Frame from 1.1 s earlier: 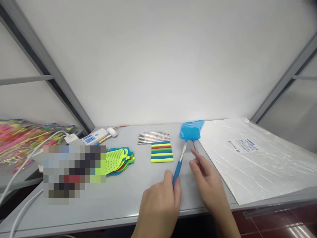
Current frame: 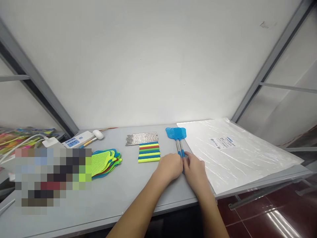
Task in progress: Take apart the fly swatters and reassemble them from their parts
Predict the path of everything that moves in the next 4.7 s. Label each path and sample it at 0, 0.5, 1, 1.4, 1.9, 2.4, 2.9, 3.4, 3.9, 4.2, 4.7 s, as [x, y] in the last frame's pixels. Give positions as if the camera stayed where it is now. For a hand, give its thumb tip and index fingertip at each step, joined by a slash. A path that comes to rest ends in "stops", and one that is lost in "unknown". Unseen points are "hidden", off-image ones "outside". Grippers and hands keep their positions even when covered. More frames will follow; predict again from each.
blue fly swatter: [178, 144] [174, 145] [171, 144] [169, 145] [168, 145] [155, 147] stops
blue fly swatter: [181, 144] [180, 145] [180, 144] [180, 145] [180, 145] [173, 146] stops
telescopic metal rod: hidden hidden hidden hidden hidden hidden hidden [139, 136] [136, 127] [140, 138] [152, 158]
neon yellow handle grip: [149, 160] [149, 160] [149, 160] [149, 160] [149, 160] [149, 160] [149, 160] [149, 160] [149, 160] [147, 165] [144, 175]
left hand: [182, 159]/[179, 167] [186, 182]/[183, 165] [183, 172]/[181, 164] [183, 175]/[179, 167] [184, 175]/[179, 166] [159, 176]/[153, 171] [144, 172]/[138, 168] [144, 172]/[138, 166] [142, 170]/[138, 166] [143, 170]/[139, 168] [137, 179]/[136, 179]
right hand: [186, 157]/[183, 153] [186, 159]/[183, 154] [185, 159]/[183, 155] [183, 159]/[182, 154] [183, 158]/[183, 154] [171, 148]/[172, 144] [143, 133]/[144, 135] [142, 136]/[142, 137] [140, 130]/[139, 129] [145, 142]/[147, 145] [156, 161]/[158, 162]

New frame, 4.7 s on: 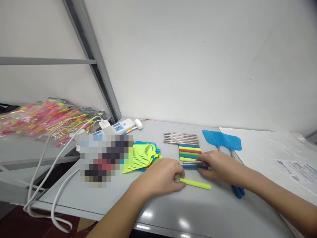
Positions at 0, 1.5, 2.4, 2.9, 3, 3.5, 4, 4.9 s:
telescopic metal rod: [197, 163] [233, 164] [225, 145] [222, 148] [221, 150] [216, 156] [213, 163] [149, 154]
blue handle grip: [193, 167] [178, 173] [188, 184] [188, 180] [190, 179] [194, 180] [193, 181] [134, 169]
neon yellow handle grip: [195, 184] [192, 167] stops
left hand: [183, 185]/[181, 184] [183, 174]/[185, 187] [195, 183]/[190, 197] [193, 184]/[190, 190] [193, 184]/[191, 188] [198, 181]/[199, 192] [198, 185]/[198, 197] [136, 174]/[136, 168]
right hand: [203, 169]/[207, 171] [215, 154]/[220, 175] [219, 131]/[228, 150] [219, 134]/[226, 151] [219, 134]/[225, 152] [210, 144]/[217, 164] [225, 124]/[232, 150] [155, 158]/[157, 155]

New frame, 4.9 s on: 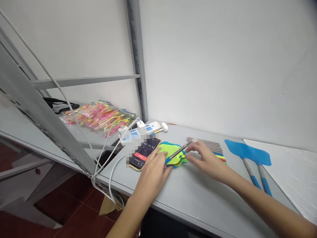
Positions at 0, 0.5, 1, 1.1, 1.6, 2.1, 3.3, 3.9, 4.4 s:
telescopic metal rod: [179, 151] [175, 146] [174, 147] [176, 148] [184, 155] [217, 179] [209, 174] [212, 180] [241, 175]
blue handle grip: [167, 161] [161, 158] [160, 158] [162, 159] [169, 165] [197, 182] [192, 179] hidden hidden
blue mesh swatter head: hidden [171, 158] [172, 156] [179, 157] [235, 175] [254, 160] [246, 164] [264, 162] [297, 155]
neon yellow mesh swatter head: [170, 151] [168, 144] [169, 145] [170, 152] stops
left hand: [169, 166]/[169, 161] [161, 158]/[163, 154] [162, 157]/[166, 151] [162, 159]/[167, 152] [178, 167]/[174, 158] [202, 183]/[193, 191] [197, 179]/[187, 186] [203, 185]/[194, 196] [234, 184]/[227, 190]
right hand: [187, 155]/[187, 153] [180, 156]/[179, 149] [181, 160]/[176, 159] [192, 163]/[187, 161] [252, 193]/[246, 188] [263, 175]/[249, 170] [251, 182]/[237, 171] [275, 194]/[250, 178] outside

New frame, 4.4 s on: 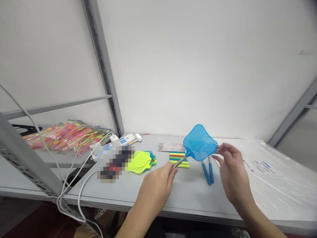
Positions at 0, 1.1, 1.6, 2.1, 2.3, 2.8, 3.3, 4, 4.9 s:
telescopic metal rod: [179, 163] [185, 189] [200, 202] [207, 216] [212, 208] [222, 207] [225, 207] [222, 216] [191, 208]
blue handle grip: hidden [173, 229] outside outside outside outside [133, 214] [95, 214] [84, 202]
blue mesh swatter head: [200, 143] [194, 158] [211, 164] [232, 163] [250, 151] outside outside outside outside
left hand: [173, 169]/[173, 175] [185, 192]/[189, 201] [199, 211]/[200, 233] [202, 235]/outside outside [187, 219]/[180, 237] [176, 207]/[175, 207] [122, 207]/[132, 205] [121, 192]/[129, 189]
right hand: [228, 150]/[224, 143] [189, 169]/[182, 168] [205, 171]/[199, 171] [217, 192]/[208, 204] [231, 177]/[220, 183] [268, 184]/[259, 184] [245, 204]/[231, 200] [264, 211]/[256, 208] [243, 211]/[233, 207]

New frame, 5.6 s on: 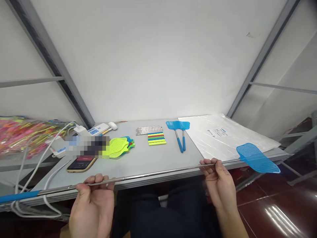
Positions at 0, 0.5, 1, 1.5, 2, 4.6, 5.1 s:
telescopic metal rod: [154, 174] [144, 177] [152, 176] [168, 173] [171, 178] hidden hidden
blue handle grip: [17, 196] [40, 192] [57, 189] [102, 183] [107, 183] hidden hidden
blue mesh swatter head: [257, 159] [244, 161] [227, 164] [235, 164] [231, 173] hidden hidden
left hand: [81, 178]/[89, 182] [66, 183]/[70, 187] [120, 178]/[128, 175] [98, 178]/[110, 171] [109, 177]/[112, 178] [185, 149]/[183, 144] [187, 151]/[183, 145]
right hand: [216, 161]/[211, 161] [225, 160]/[217, 160] [209, 164]/[201, 164] [216, 160]/[212, 160] [220, 166]/[209, 157] unknown

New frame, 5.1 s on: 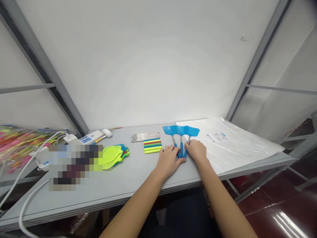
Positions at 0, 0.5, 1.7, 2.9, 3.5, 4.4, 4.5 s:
telescopic metal rod: hidden [190, 139] hidden [174, 137] hidden hidden hidden
blue handle grip: hidden [185, 153] hidden [175, 151] stops
blue mesh swatter head: hidden [193, 132] [177, 129] stops
neon yellow handle grip: [153, 151] [153, 151] [153, 151] [146, 153] [154, 151] stops
telescopic metal rod: hidden hidden [145, 135] [156, 126] [165, 127] [168, 130] [168, 130]
left hand: [186, 159]/[181, 152] [186, 160]/[181, 152] [150, 160]/[145, 159] [147, 151]/[145, 152] [162, 151]/[157, 154] [156, 148]/[157, 154] [156, 149]/[156, 155]

